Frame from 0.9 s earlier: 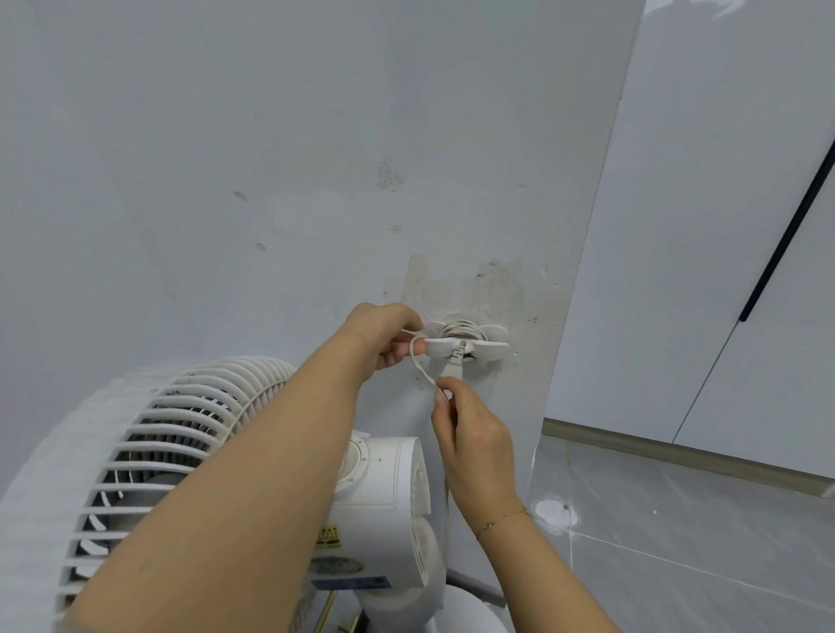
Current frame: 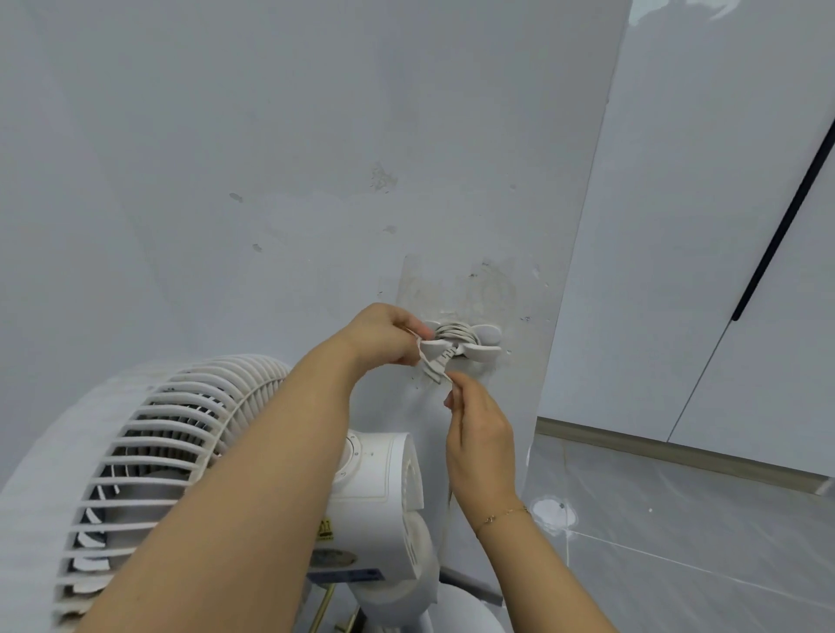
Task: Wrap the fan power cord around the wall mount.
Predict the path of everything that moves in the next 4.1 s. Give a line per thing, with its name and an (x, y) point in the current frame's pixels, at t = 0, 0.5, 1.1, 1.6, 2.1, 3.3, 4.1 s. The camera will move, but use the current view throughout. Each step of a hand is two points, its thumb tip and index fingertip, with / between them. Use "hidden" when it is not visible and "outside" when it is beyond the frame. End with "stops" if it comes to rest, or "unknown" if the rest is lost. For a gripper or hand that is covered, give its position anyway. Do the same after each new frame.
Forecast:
white fan power cord with plug: (444, 350) (456, 347) (459, 342) (460, 340) (460, 339) (453, 343) (459, 332)
left hand: (408, 359)/(426, 342) (446, 345)/(446, 330) (436, 349)/(452, 330) (441, 335)/(452, 322) (447, 333)/(453, 320) (418, 352)/(458, 326) (441, 338)/(450, 306)
right hand: (461, 399)/(446, 375) (463, 371)/(484, 344) (480, 369)/(474, 372) (483, 355)/(471, 361) (487, 375)/(476, 374) (458, 372)/(462, 382) (478, 360)/(490, 359)

